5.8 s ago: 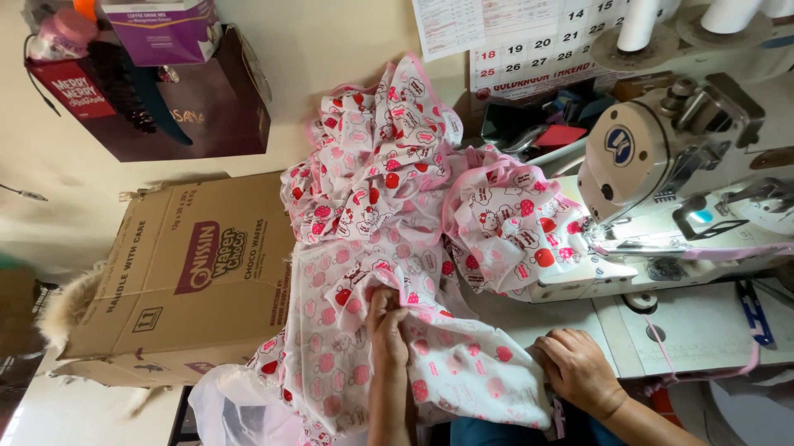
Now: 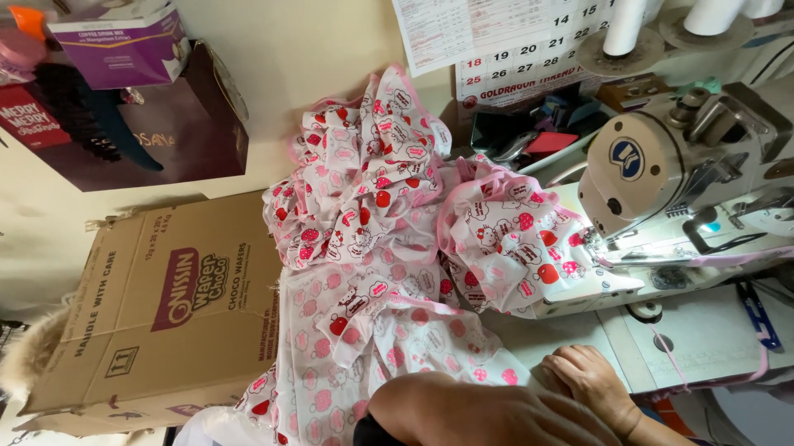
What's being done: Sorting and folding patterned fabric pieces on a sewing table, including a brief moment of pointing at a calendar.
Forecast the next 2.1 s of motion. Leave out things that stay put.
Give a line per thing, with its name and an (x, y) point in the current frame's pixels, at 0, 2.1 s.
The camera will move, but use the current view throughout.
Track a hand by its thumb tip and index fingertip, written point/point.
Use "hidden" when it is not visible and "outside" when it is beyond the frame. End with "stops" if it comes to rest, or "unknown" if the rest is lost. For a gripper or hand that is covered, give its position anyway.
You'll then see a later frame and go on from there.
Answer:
left hand: outside (493, 51)/(490, 8)
right hand: (548, 371)/(547, 362) (547, 387)/(548, 385)

